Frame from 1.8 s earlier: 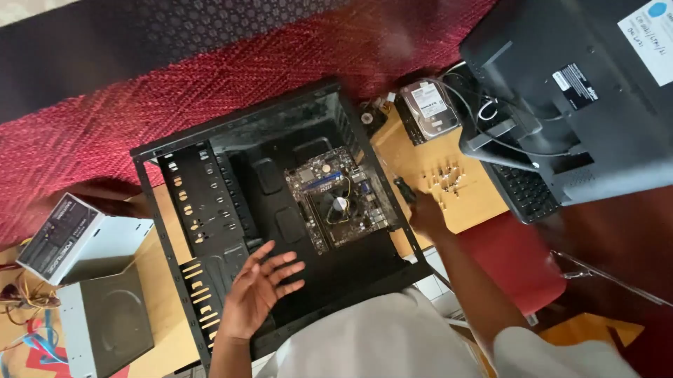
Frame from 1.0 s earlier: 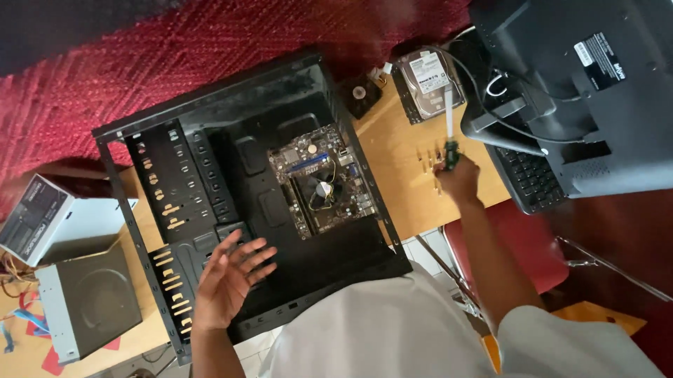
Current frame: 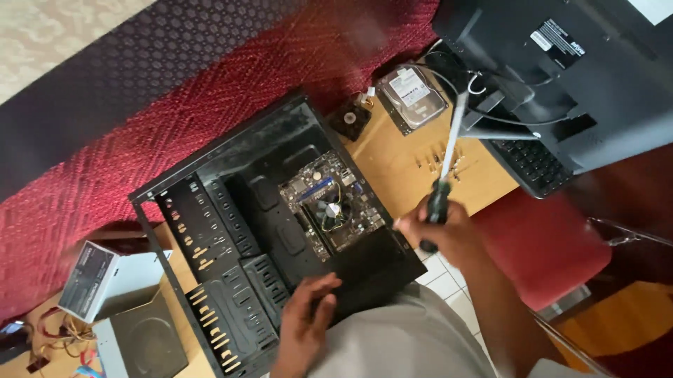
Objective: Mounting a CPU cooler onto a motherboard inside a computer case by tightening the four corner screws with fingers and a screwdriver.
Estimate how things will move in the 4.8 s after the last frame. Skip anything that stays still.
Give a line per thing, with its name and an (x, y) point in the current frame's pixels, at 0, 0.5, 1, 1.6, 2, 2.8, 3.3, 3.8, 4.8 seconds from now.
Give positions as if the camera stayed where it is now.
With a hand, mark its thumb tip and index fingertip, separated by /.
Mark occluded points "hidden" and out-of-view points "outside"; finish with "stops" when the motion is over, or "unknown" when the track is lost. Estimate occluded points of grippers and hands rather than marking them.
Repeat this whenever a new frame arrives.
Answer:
green-handled screwdriver: (442, 184) (338, 262) (357, 315) (376, 303) (376, 300) (351, 276) (346, 271) (347, 263) (353, 237)
small metal screw: hidden hidden (269, 341) (286, 317) (288, 313) (251, 323) (258, 319) (279, 295) (308, 254)
left hand: (330, 296)/(336, 282) (312, 310)/(319, 302) (256, 337)/(251, 331) (284, 323)/(282, 311) (286, 319)/(280, 308) (253, 326)/(246, 324) (253, 326)/(257, 322) (274, 315)/(247, 296) (338, 233)/(340, 236)
right hand: (406, 225)/(423, 219) (331, 308)/(341, 302) (373, 328)/(371, 313) (390, 321)/(390, 297) (390, 320)/(391, 290) (400, 252)/(391, 240) (395, 244)/(380, 234) (390, 248)/(382, 231) (391, 231)/(396, 206)

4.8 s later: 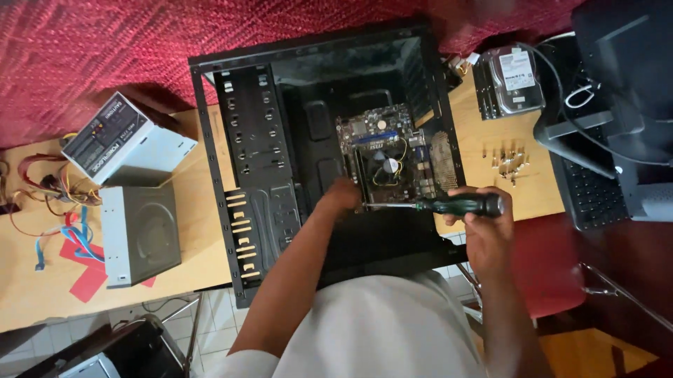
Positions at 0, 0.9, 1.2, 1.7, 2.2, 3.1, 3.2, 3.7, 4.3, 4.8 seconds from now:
green-handled screwdriver: (420, 205) (405, 210) (399, 212) (389, 212) (385, 215) (383, 209) (383, 207) (373, 214) stops
left hand: (356, 196)/(355, 200) (358, 192)/(351, 188) (360, 191)/(351, 187) (362, 186)/(353, 185) (361, 181)/(353, 183) (358, 176)/(354, 184) (355, 180)/(357, 191) (346, 173)/(359, 189) (366, 169)/(353, 178) (357, 171)/(352, 177)
right hand: (468, 213)/(481, 190) (416, 213)/(438, 202) (410, 219)/(430, 208) (398, 219)/(418, 211) (394, 222)/(410, 212) (388, 216)/(404, 205) (390, 214)/(406, 203) (405, 224)/(386, 195) (383, 226)/(370, 199) (387, 223)/(381, 203)

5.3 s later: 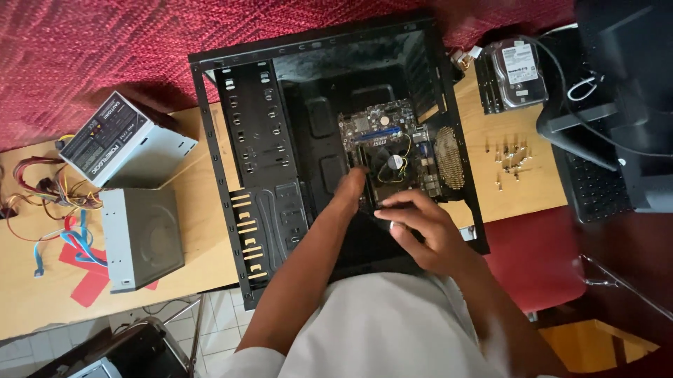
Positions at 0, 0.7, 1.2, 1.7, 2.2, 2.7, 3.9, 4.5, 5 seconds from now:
left hand: (360, 167)/(353, 174) (355, 164)/(349, 168) (364, 158)/(357, 169) (365, 161)/(356, 171) (369, 161)/(359, 173) (359, 156)/(352, 171) (361, 160)/(355, 169) (358, 160)/(350, 165) (369, 156)/(344, 164)
right hand: (393, 224)/(377, 212) (396, 229)/(382, 215) (383, 225)/(379, 221) (387, 229)/(380, 212) (399, 220)/(379, 198) (387, 229)/(382, 202) (384, 241)/(385, 216) (396, 228)/(377, 210) (391, 230)/(395, 207)

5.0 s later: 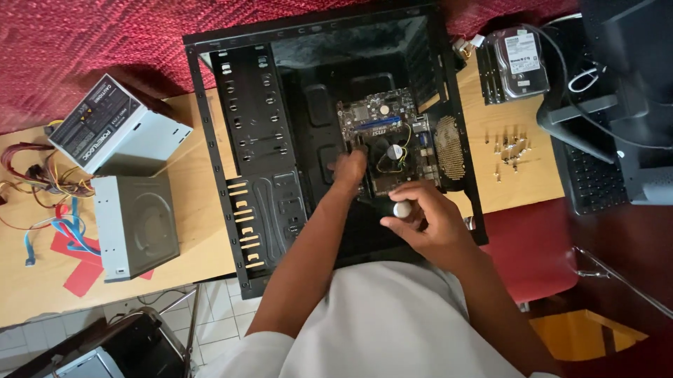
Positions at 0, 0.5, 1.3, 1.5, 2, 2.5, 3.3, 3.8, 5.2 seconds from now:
left hand: (366, 146)/(340, 154) (360, 140)/(333, 153) (365, 144)/(338, 155) (363, 147)/(340, 154) (362, 150)/(348, 157) (355, 147)/(337, 154) (362, 149)/(342, 157) (350, 136)/(331, 153) (357, 145)/(341, 152)
right hand: (388, 219)/(392, 196) (399, 220)/(387, 198) (399, 201)/(382, 181) (396, 205)/(382, 189) (373, 218)/(371, 201) (382, 217)/(375, 199) (388, 220)/(366, 200) (380, 220)/(374, 197) (380, 215)/(380, 193)

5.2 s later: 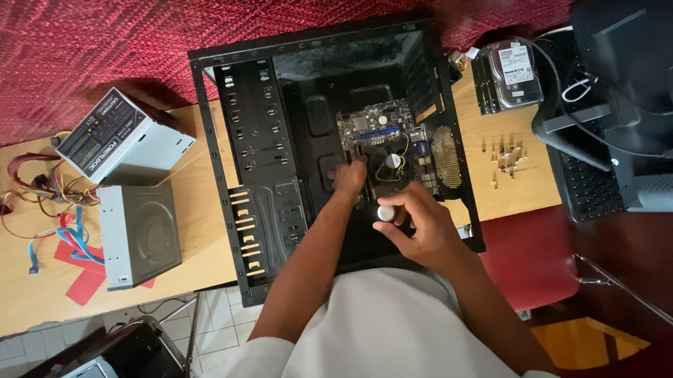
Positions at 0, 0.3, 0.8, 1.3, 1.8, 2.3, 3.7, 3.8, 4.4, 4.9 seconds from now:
right hand: (379, 222)/(379, 200) (388, 218)/(376, 199) (381, 223)/(375, 204) (379, 219)/(387, 198) (396, 215)/(379, 184) (370, 228)/(371, 202) (369, 240)/(369, 213) (369, 236)/(375, 209) (391, 238)/(371, 215) (374, 237)/(376, 201)

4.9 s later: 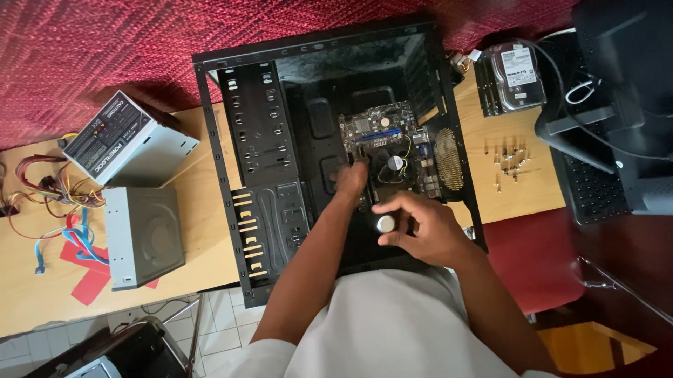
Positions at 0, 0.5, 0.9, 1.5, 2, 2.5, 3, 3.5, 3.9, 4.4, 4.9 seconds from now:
green-handled screwdriver: (376, 218) (375, 220) (373, 223) (370, 219) (377, 220) (378, 219) (383, 217) (609, 143) (571, 210) (505, 172) (506, 167)
left hand: (363, 159)/(345, 166) (365, 156)/(341, 165) (367, 156)/(348, 165) (366, 158)/(345, 168) (362, 159)/(344, 165) (361, 160)/(349, 164) (359, 159)/(348, 165) (358, 157)/(342, 167) (359, 166)/(337, 165) (359, 173)/(348, 182) (337, 161)/(336, 148)
right hand: (373, 241)/(376, 205) (387, 230)/(364, 209) (378, 239)/(369, 218) (367, 236)/(365, 206) (383, 233)/(370, 218) (375, 235)/(376, 213) (382, 224)/(373, 208) (614, 220)/(629, 203) (522, 216)/(530, 217) (495, 186)/(510, 184) (500, 185)/(515, 181)

